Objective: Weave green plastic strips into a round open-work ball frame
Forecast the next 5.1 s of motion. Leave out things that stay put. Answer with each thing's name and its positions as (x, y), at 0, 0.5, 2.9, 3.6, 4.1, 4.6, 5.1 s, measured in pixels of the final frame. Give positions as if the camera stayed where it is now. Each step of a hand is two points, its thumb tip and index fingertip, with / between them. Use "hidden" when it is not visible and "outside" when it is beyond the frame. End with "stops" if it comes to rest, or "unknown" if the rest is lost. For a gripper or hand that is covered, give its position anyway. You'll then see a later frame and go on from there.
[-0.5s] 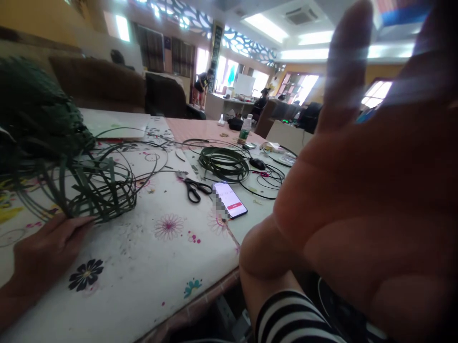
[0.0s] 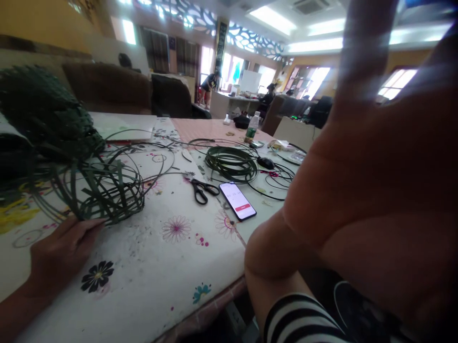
green open-work woven strip ball frame: (104, 191) (97, 190) (100, 191) (105, 188) (95, 186) (101, 191) (94, 185)
left hand: (96, 225)/(100, 221) (95, 222)/(98, 219) (94, 214)/(97, 215) (109, 216)/(109, 219) (107, 212)/(109, 214) (109, 214)/(108, 216) (106, 204)/(109, 207)

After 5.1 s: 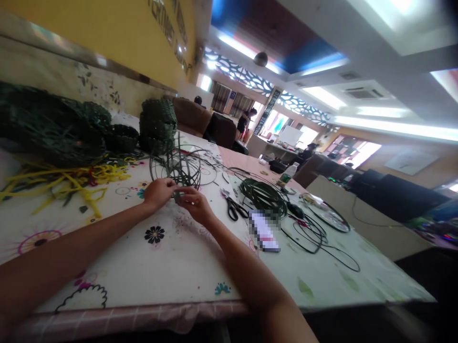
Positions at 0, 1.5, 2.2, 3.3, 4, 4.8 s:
left hand: (177, 187)/(176, 190) (181, 197)/(179, 199) (179, 183)/(174, 189) (178, 183)/(172, 189) (179, 187)/(173, 192) (177, 186)/(168, 193)
right hand: (177, 202)/(178, 204) (188, 196)/(184, 189) (190, 196)/(186, 201) (191, 190)/(191, 191) (189, 191)/(192, 194) (184, 195)/(180, 192)

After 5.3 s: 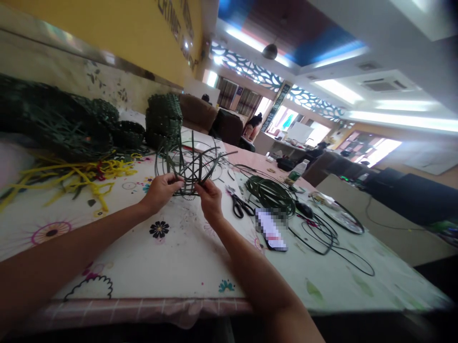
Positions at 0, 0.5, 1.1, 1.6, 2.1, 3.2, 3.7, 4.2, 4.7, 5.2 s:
left hand: (185, 182)/(184, 183) (186, 184)/(185, 182) (191, 191)/(191, 187) (188, 186)/(186, 184) (189, 186)/(186, 184) (190, 194)/(189, 194) (190, 194)/(189, 193) (192, 199)/(193, 198) (191, 197)/(192, 195) (190, 195)/(184, 194)
right hand: (195, 185)/(196, 188) (197, 184)/(195, 185) (196, 184)/(195, 189) (199, 181)/(199, 187) (200, 182)/(201, 185) (197, 185)/(199, 191) (197, 186)/(198, 194) (191, 191)/(189, 195) (198, 184)/(196, 184) (191, 195)/(189, 189)

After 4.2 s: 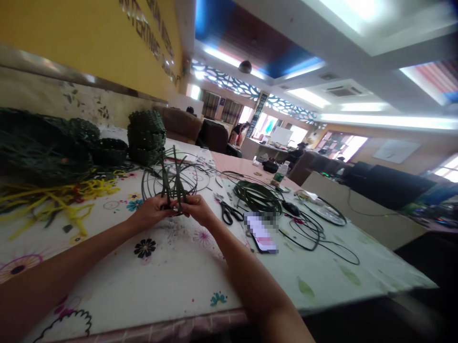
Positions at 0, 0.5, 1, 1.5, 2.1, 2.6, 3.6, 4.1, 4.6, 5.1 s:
left hand: (177, 212)/(179, 211) (177, 210)/(177, 208) (175, 209)/(169, 208) (172, 204)/(167, 204) (172, 207)/(170, 208) (169, 210)/(166, 212) (173, 198)/(170, 198) (174, 197)/(171, 199) (172, 195)/(169, 198) (170, 196)/(172, 180)
right hand: (175, 204)/(174, 208) (182, 197)/(180, 196) (176, 208)/(174, 202) (171, 206)/(171, 204) (174, 203)/(174, 199) (171, 205)/(166, 194) (179, 197)/(182, 207) (178, 196)/(182, 206) (169, 200)/(172, 207) (184, 190)/(186, 197)

